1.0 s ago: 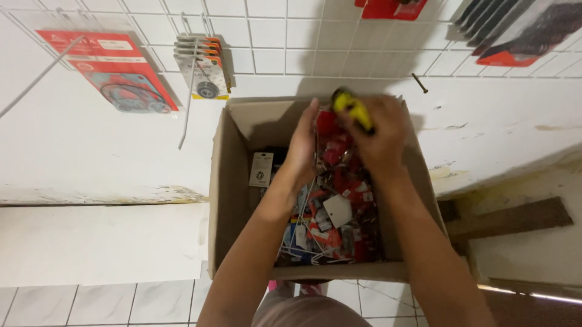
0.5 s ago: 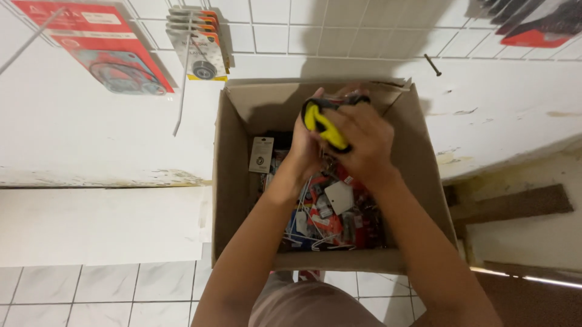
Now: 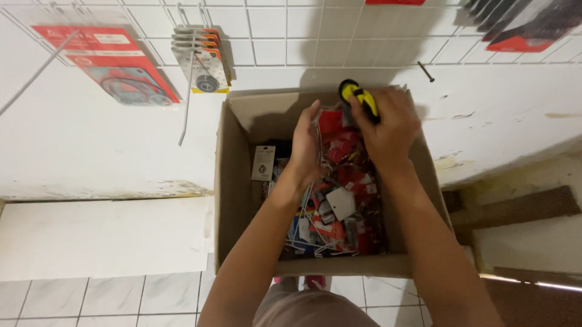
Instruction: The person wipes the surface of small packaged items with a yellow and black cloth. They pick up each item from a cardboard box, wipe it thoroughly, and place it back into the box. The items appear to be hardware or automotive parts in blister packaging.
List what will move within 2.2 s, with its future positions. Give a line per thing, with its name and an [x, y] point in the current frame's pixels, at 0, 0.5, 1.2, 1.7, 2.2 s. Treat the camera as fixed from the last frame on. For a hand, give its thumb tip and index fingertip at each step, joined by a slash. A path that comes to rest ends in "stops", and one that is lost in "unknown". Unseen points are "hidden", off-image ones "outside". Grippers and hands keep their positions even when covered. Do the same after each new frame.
yellow and black cloth: [360, 101] [336, 135] [353, 133] [334, 135] [353, 123]
red blister package: [337, 136] [333, 158] [331, 141] [325, 122] [332, 139]
left hand: [318, 99]/[334, 102] [315, 99]/[321, 105] [326, 105]/[340, 111] [324, 104]/[336, 112] [319, 100]/[327, 103]
right hand: [342, 106]/[359, 98] [324, 137]/[337, 119] [342, 130]/[349, 127] [326, 143]/[327, 138] [345, 118]/[352, 118]

